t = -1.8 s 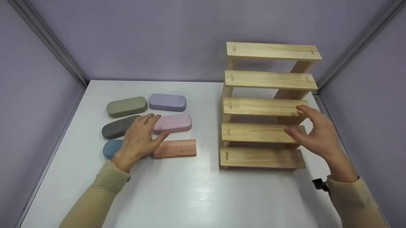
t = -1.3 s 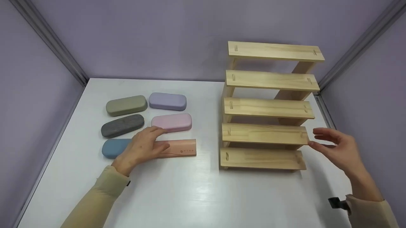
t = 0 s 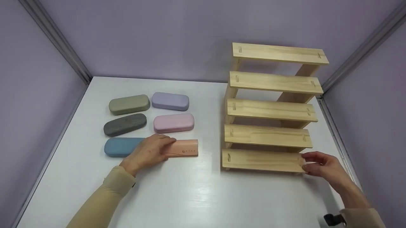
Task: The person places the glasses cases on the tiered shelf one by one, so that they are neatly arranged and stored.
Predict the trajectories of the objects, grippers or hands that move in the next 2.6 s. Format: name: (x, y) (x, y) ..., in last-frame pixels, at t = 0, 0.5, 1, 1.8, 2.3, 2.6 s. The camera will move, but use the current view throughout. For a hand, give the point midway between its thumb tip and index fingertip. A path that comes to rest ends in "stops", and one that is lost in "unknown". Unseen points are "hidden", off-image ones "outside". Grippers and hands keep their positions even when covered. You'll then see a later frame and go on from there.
peach glasses case: (177, 148) (177, 148) (181, 146) (185, 128) (206, 104) (225, 98)
left hand: (173, 147) (173, 147) (178, 147) (179, 129) (199, 107) (216, 100)

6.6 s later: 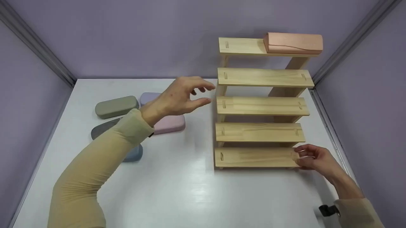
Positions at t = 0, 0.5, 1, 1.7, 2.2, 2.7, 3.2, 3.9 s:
pink glasses case: (167, 124) (167, 124) (167, 124) (164, 124) (164, 123) (164, 124) (165, 121) (169, 96)
left hand: (214, 94) (176, 114) (160, 120) (163, 124) (162, 125) (162, 126) (162, 123) (165, 100)

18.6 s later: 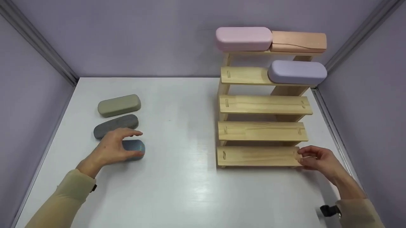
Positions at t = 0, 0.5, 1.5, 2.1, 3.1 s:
blue glasses case: (127, 149) (122, 150) (128, 144) (140, 134) (171, 110)
left hand: (144, 142) (128, 149) (132, 144) (143, 133) (171, 107)

